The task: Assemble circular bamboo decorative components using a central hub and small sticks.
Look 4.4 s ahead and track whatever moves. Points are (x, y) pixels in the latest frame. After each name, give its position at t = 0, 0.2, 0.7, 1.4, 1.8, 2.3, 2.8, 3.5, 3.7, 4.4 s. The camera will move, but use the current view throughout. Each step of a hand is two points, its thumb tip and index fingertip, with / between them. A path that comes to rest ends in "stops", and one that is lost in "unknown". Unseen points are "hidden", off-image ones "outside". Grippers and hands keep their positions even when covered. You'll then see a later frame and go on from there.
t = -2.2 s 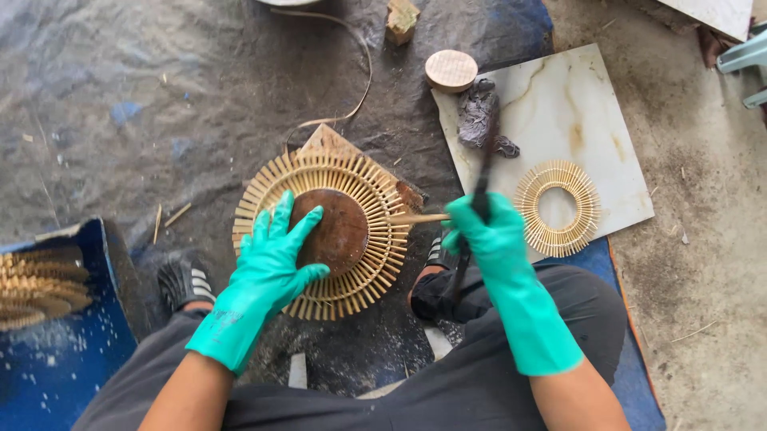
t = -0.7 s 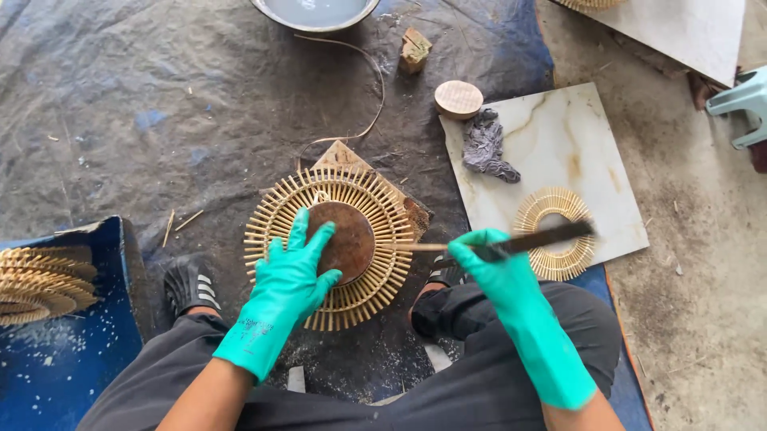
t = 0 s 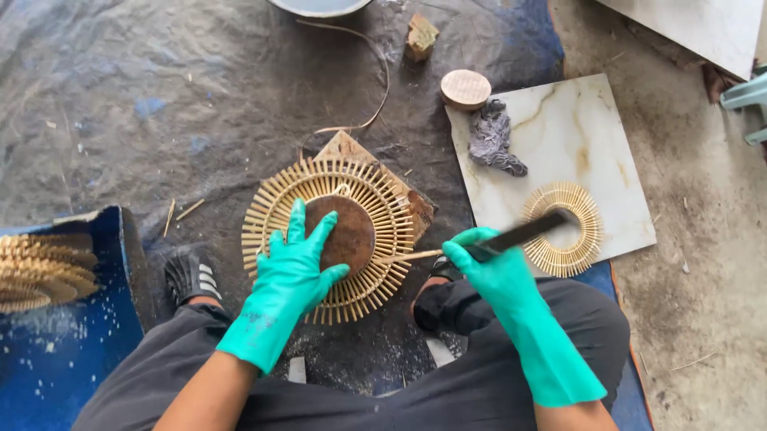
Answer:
long dark metal blade: (506, 241) (511, 275) (536, 304) (507, 310) (507, 303) (508, 233) (460, 221) (455, 219) (453, 220) (510, 244)
flat wooden stick: (425, 254) (409, 273) (427, 309) (409, 297) (409, 290) (430, 244) (422, 240) (421, 234) (419, 236) (400, 258)
right hand: (445, 246)/(452, 247) (440, 260)/(437, 250) (446, 286)/(441, 276) (427, 282)/(422, 272) (433, 287)/(428, 275) (451, 242)/(450, 242) (431, 237)/(445, 244) (432, 228)/(449, 233) (427, 232)/(444, 241) (427, 249)/(426, 242)

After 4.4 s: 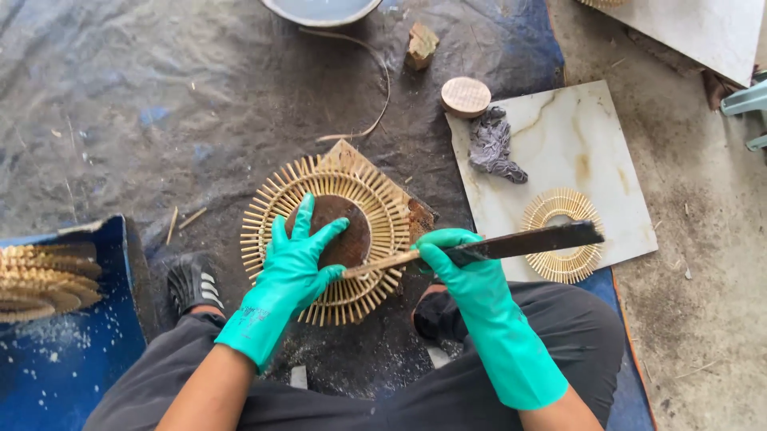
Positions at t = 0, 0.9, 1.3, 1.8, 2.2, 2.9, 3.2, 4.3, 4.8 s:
long dark metal blade: (509, 245) (458, 212) (474, 209) (459, 216) (469, 211) (520, 243) (513, 251) (514, 204) (487, 227)
flat wooden stick: (401, 259) (429, 225) (438, 219) (433, 229) (441, 226) (424, 249) (419, 258) (439, 232) (414, 258)
left hand: (343, 273)/(342, 221) (355, 263)/(346, 207) (349, 265)/(358, 227) (357, 267)/(340, 211) (354, 273)/(348, 218) (347, 270)/(344, 217) (342, 274)/(343, 221) (344, 277)/(344, 224) (346, 273)/(343, 218)
right hand: (428, 251)/(427, 243) (436, 221)/(450, 228) (449, 214)/(460, 223) (436, 224)/(450, 231) (445, 220)/(456, 229) (443, 246)/(442, 236) (436, 250)/(436, 240) (455, 228)/(454, 230) (447, 238)/(446, 230)

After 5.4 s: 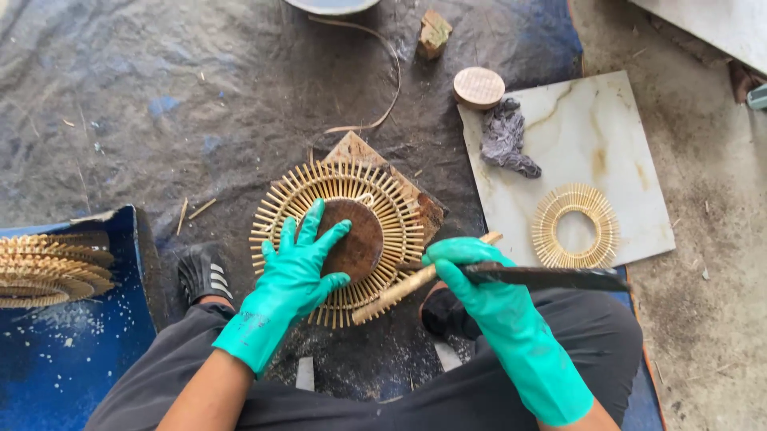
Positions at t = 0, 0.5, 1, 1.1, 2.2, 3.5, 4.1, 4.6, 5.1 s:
large spoked bamboo ring with brown central hub: (339, 241) (338, 241) (340, 238) (339, 237) (346, 236) (345, 222) (335, 225) (333, 220) (332, 233)
long dark metal blade: (521, 275) (511, 281) (532, 248) (534, 228) (393, 164) stops
flat wooden stick: (423, 278) (417, 286) (431, 264) (441, 244) (415, 236) stops
left hand: (347, 278)/(347, 220) (345, 277)/(346, 220) (348, 274)/(347, 221) (347, 277)/(349, 224) (323, 231)/(301, 195) (323, 224)/(282, 174) (321, 230)/(272, 185) (311, 210)/(270, 172) (331, 210)/(293, 155)
right hand: (440, 266)/(439, 255) (432, 273)/(428, 261) (451, 255)/(447, 244) (461, 239)/(460, 231) (416, 209)/(415, 207) (421, 102)/(440, 116) (373, 156)/(396, 163) (405, 139)/(424, 162) (348, 172)/(369, 178)

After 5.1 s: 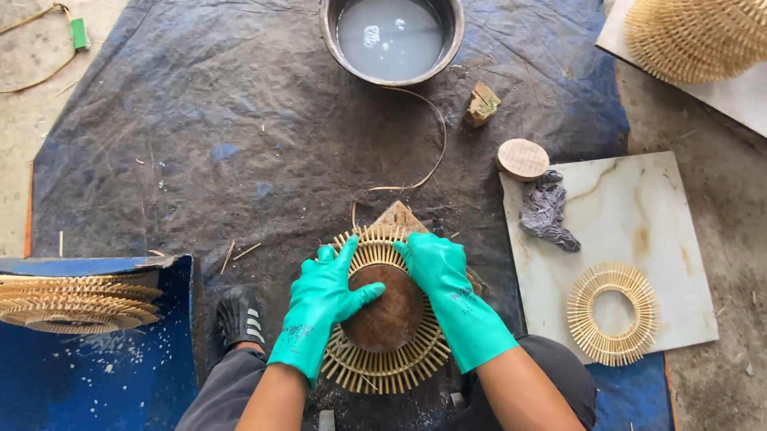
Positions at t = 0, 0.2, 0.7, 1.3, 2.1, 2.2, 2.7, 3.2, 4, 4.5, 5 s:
large spoked bamboo ring with brown central hub: (379, 308) (383, 301) (382, 306) (375, 309) (373, 307) (372, 304) (381, 316) (381, 314) (505, 323) (373, 322) (375, 329)
left hand: (381, 289)/(348, 231) (381, 290)/(353, 235) (353, 291)/(319, 256) (358, 306)/(311, 259) (365, 330)/(310, 272) (364, 328)/(304, 271) (355, 315)/(309, 270) (336, 313)/(291, 283) (505, 351)/(494, 310) (382, 322)/(370, 301) (414, 365)/(382, 284)
right hand: (397, 245)/(415, 251) (396, 238)/(415, 243) (439, 204)/(457, 214) (426, 285)/(451, 301) (425, 295)/(449, 298) (424, 283)/(450, 285) (436, 279)/(452, 293) (422, 282)/(443, 298) (496, 300)/(470, 280) (452, 341)/(458, 355) (429, 340)/(428, 345)

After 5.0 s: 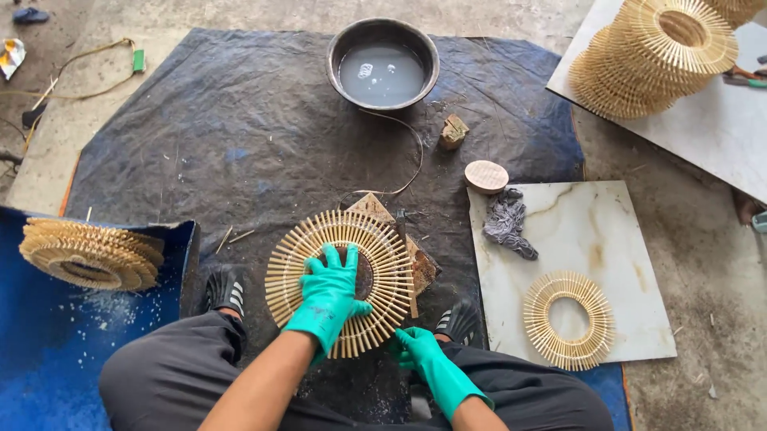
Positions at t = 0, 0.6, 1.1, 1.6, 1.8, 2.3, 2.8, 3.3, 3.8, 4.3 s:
long dark metal blade: (404, 242) (421, 275) (507, 267) (545, 330) (496, 333) (442, 371) (435, 366) stops
left hand: (369, 315)/(349, 247) (352, 293)/(317, 256) (339, 278)/(329, 255) (357, 305)/(335, 249) (363, 298)/(332, 245) (366, 300)/(358, 242) (360, 303)/(363, 245) (356, 306)/(365, 246) (365, 299)/(366, 248) (364, 303)/(365, 245)
right hand: (397, 331)/(396, 338) (428, 310)/(413, 318) (469, 308)/(450, 295) (588, 333)/(568, 297) (530, 330)/(507, 300) (435, 346)/(433, 329) (430, 338)/(430, 323) stops

